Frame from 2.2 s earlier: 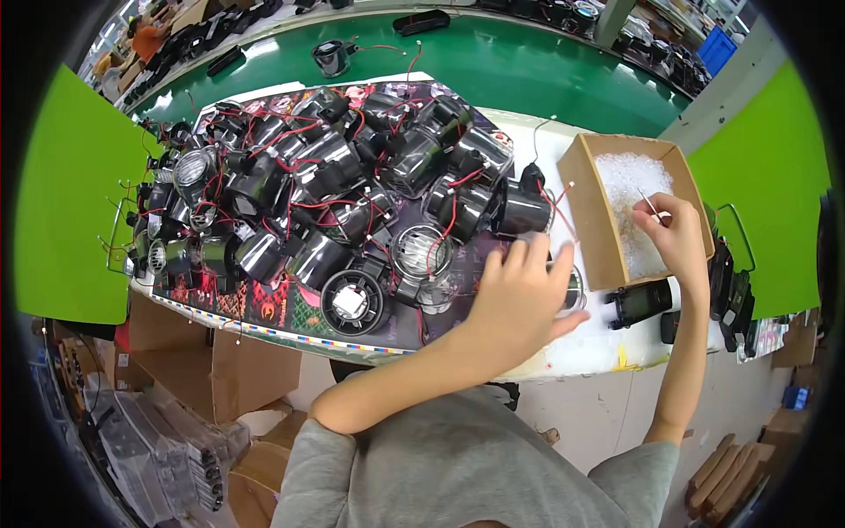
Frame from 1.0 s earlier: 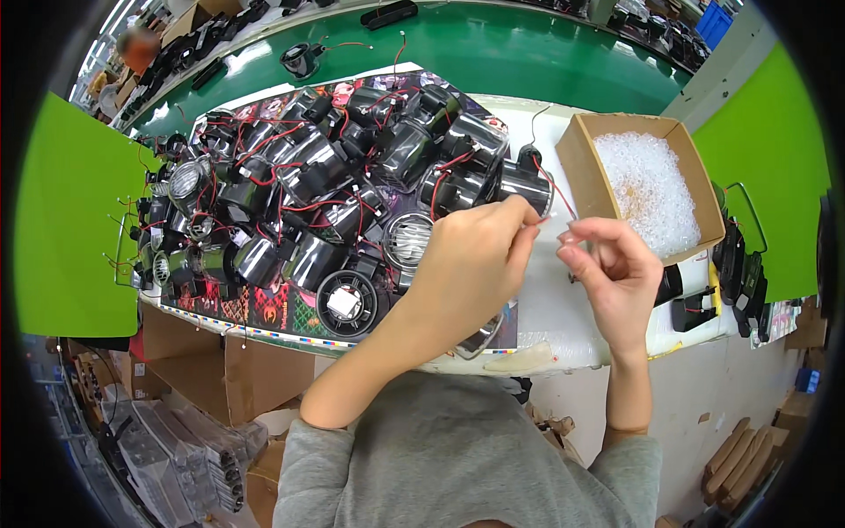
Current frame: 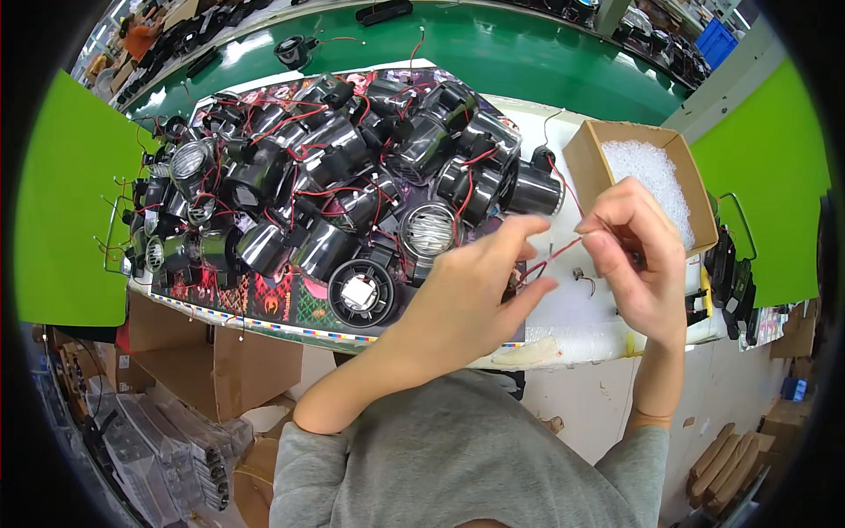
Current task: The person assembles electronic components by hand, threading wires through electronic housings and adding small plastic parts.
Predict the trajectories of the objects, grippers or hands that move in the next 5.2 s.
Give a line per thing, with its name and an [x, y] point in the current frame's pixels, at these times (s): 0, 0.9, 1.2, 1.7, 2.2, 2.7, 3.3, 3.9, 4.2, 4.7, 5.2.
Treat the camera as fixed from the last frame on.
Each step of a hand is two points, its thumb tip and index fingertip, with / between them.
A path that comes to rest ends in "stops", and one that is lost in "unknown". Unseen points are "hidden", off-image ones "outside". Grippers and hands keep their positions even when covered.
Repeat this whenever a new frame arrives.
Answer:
black cylindrical housing with red wires: [507, 288] [528, 296] [528, 296] [527, 293] [522, 298] [524, 293] [522, 290] stops
thin metal pick tool: [613, 234] [584, 280] [577, 286] [548, 287] hidden hidden hidden [662, 173] [641, 239] [636, 248] hidden
small clear plastic grommet: hidden hidden hidden hidden hidden hidden hidden hidden [589, 240] [588, 251] [584, 261]
left hand: [543, 283]/[543, 237] [535, 291]/[535, 261] [536, 286]/[532, 259] [534, 287]/[534, 257] [525, 288]/[532, 262] [532, 301]/[536, 257] [564, 282]/[583, 262] [566, 277]/[574, 261] [565, 263]/[571, 250] [564, 265]/[571, 254] [579, 279]/[578, 241]
right hand: [583, 236]/[587, 229] [562, 275]/[553, 262] [556, 281]/[546, 266] [557, 307]/[550, 266] [551, 308]/[547, 269] [609, 275]/[610, 243] [623, 195]/[626, 189] [651, 180]/[656, 182] [601, 245]/[608, 210] [593, 261]/[596, 210] [592, 259]/[595, 245]

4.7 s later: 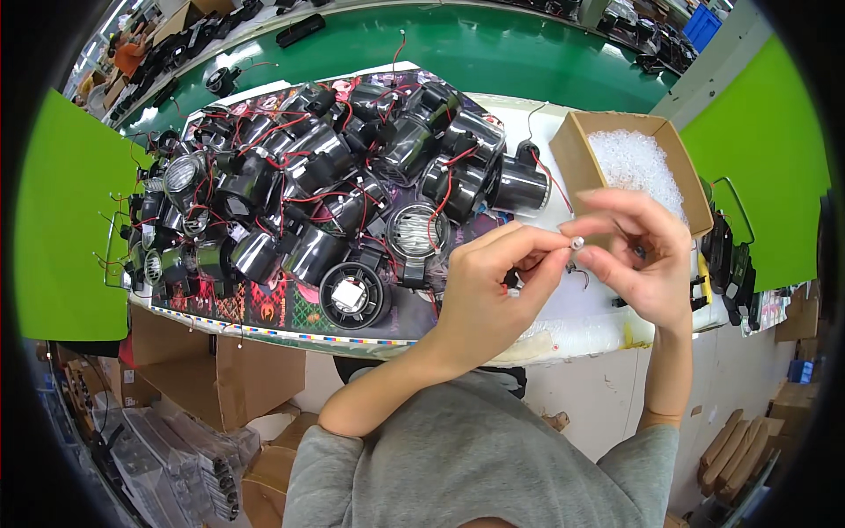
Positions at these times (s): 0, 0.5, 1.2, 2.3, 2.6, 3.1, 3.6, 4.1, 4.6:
black cylindrical housing with red wires: [515, 279] [510, 281] [501, 281] [529, 272] [534, 281] [522, 291] [523, 296] [507, 293] [512, 298]
thin metal pick tool: [626, 238] hidden hidden [633, 256] [634, 249] [591, 280] [549, 294] [522, 291] hidden
small clear plastic grommet: [577, 243] [573, 254] [567, 270] [536, 268] [532, 263] [521, 270] hidden hidden hidden
left hand: [554, 259]/[561, 247] [569, 272]/[567, 234] [544, 288]/[551, 270] [529, 284]/[541, 246] [516, 278]/[536, 238] [508, 286]/[524, 247] [522, 296]/[530, 254] [511, 292]/[515, 253] [512, 294]/[518, 258]
right hand: [584, 253]/[583, 201] [581, 251]/[584, 236] [582, 264]/[583, 253] [601, 250]/[604, 241] [612, 253]/[612, 234] [587, 280]/[575, 259] [552, 301]/[541, 278] [531, 309]/[526, 268] [540, 308]/[534, 271]

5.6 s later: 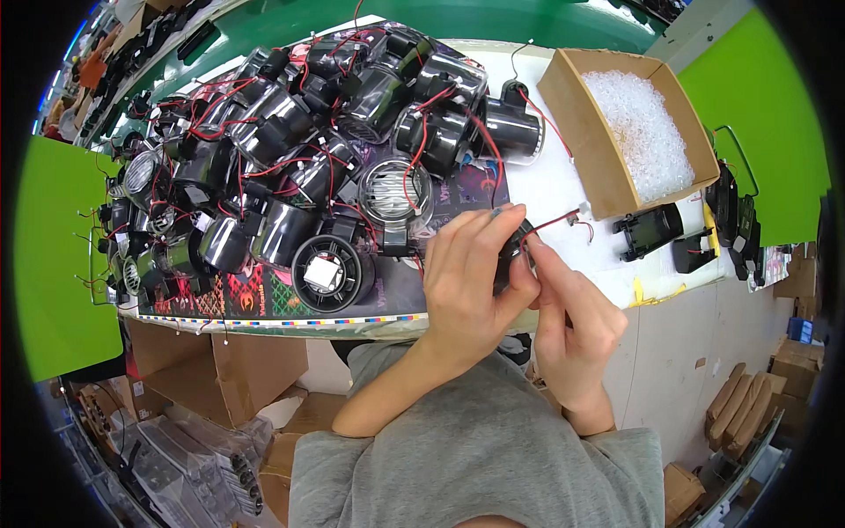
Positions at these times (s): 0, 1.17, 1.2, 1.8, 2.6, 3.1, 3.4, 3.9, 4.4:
black cylindrical housing with red wires: [511, 257] [506, 264] [506, 265] [511, 183] [252, 34] [183, 55] stops
black cylindrical housing with red wires: [329, 272] [329, 272] [329, 272] [329, 272] [329, 272] [329, 272] [329, 272] [419, 303] [381, 281]
thin metal pick tool: hidden hidden hidden hidden [639, 144] [622, 167] [609, 184] [576, 224] [534, 247]
left hand: [519, 257]/[515, 208] [510, 263]/[517, 220] [509, 262]/[516, 220] [491, 122]/[507, 97] outside [177, 254]/[145, 228] [387, 288]/[329, 241] [453, 313]/[453, 293] [401, 198]/[383, 178]
right hand: [542, 280]/[538, 237] [541, 269]/[537, 231] [542, 270]/[538, 231] [662, 170]/[664, 145] [640, 151]/[635, 141] [659, 130]/[658, 134] [623, 187]/[613, 175] [559, 232]/[550, 213] [524, 255]/[510, 238]

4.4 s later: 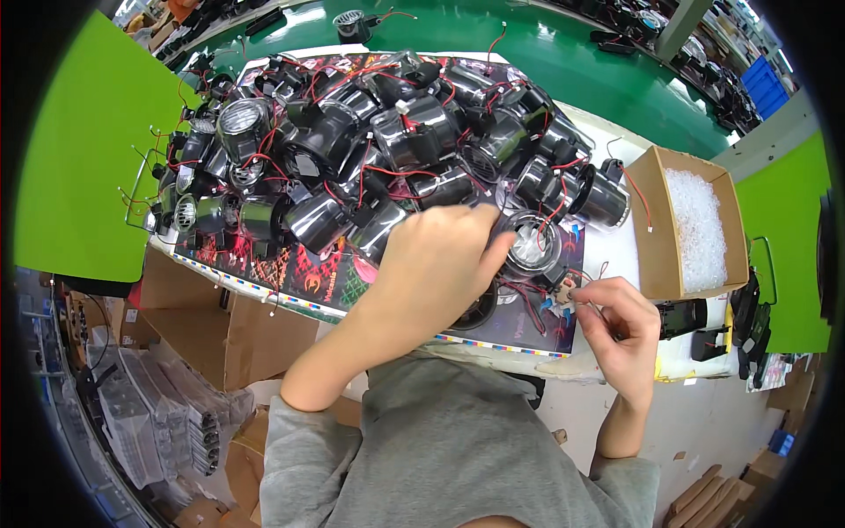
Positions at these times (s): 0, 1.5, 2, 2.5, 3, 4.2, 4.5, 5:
black cylindrical housing with red wires: [471, 304] [436, 318] [438, 322] [454, 312] [483, 320] [472, 310] stops
thin metal pick tool: [594, 308] [555, 232] [554, 216] [558, 228] [605, 238] hidden hidden hidden
small clear plastic grommet: [570, 296] [506, 210] [510, 215] [510, 255] [510, 288] hidden hidden hidden
left hand: [501, 236]/[488, 212] [501, 223]/[470, 187] [511, 227]/[483, 190] [490, 277]/[503, 267] [508, 302]/[511, 264] [492, 297]/[502, 261] [486, 296]/[498, 256] [483, 305]/[500, 261]
right hand: [582, 312]/[578, 295] [535, 224]/[523, 138] [526, 223]/[516, 190] [527, 225]/[518, 206] [578, 245]/[579, 220] [519, 334]/[497, 294] [508, 326]/[497, 283] [509, 321]/[506, 286]

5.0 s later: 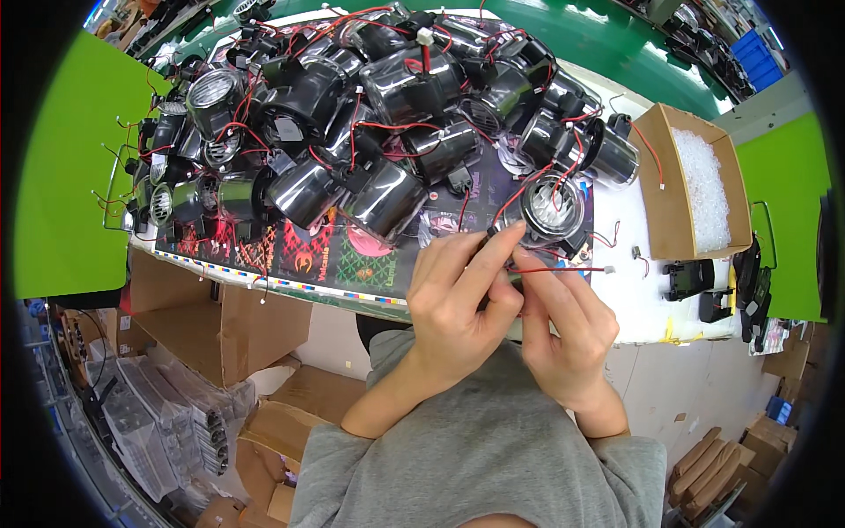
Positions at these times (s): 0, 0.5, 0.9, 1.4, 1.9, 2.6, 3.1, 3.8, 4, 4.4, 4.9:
black cylindrical housing with red wires: [491, 281] [493, 281] [480, 287] [491, 268] [505, 247] hidden hidden [491, 254] [505, 268] [504, 271] [499, 265]
thin metal pick tool: hidden hidden hidden hidden hidden [665, 251] [636, 256] [634, 213] [632, 200] [629, 172] [626, 140]
small clear plastic grommet: hidden hidden hidden hidden hidden [620, 234] hidden hidden hidden [527, 256] [518, 247]
left hand: [495, 272]/[514, 222] [496, 249]/[506, 224] [498, 264]/[500, 237] [507, 253]/[523, 208] [554, 234]/[563, 220] [570, 229]/[605, 191] [563, 228]/[602, 183] [493, 261]/[449, 193] [520, 286]/[499, 217] [529, 277]/[527, 237] [519, 275]/[517, 216]
right hand: [524, 288]/[523, 250] [549, 279]/[537, 246] [694, 208]/[698, 189] [684, 199]/[689, 194] [672, 201]/[674, 190] [624, 241]/[631, 219] [622, 254]/[616, 223] [575, 292]/[592, 268] [568, 213]/[582, 203] [595, 178]/[602, 173] [590, 153]/[594, 149]

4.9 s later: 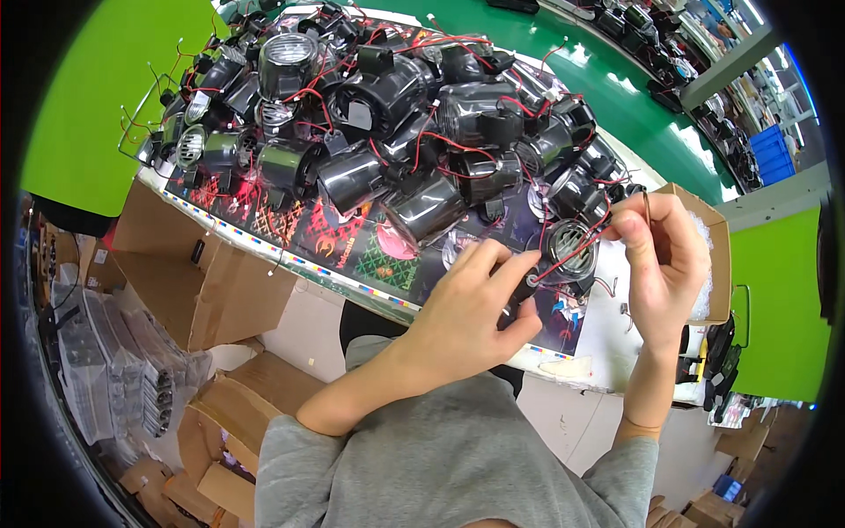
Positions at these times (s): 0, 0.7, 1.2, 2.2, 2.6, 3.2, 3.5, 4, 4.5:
black cylindrical housing with red wires: [516, 290] [521, 297] [516, 294] [505, 299] [497, 294] [501, 300] [508, 298] stops
thin metal pick tool: [647, 209] [551, 284] [540, 297] hidden hidden hidden hidden hidden [561, 298]
left hand: [527, 305]/[538, 252] [521, 294]/[528, 256] [523, 294]/[529, 256] [513, 297]/[525, 264] [508, 288]/[513, 255] [500, 295]/[514, 261] [508, 302]/[519, 264] [513, 304]/[527, 266] [510, 304]/[519, 263]
right hand: [616, 213]/[619, 210] [575, 297]/[559, 268] [544, 314]/[533, 273] [535, 314]/[540, 279] [527, 314]/[530, 278] [524, 311]/[531, 279] [538, 315]/[539, 281] [556, 331]/[550, 303] [565, 316]/[553, 278]

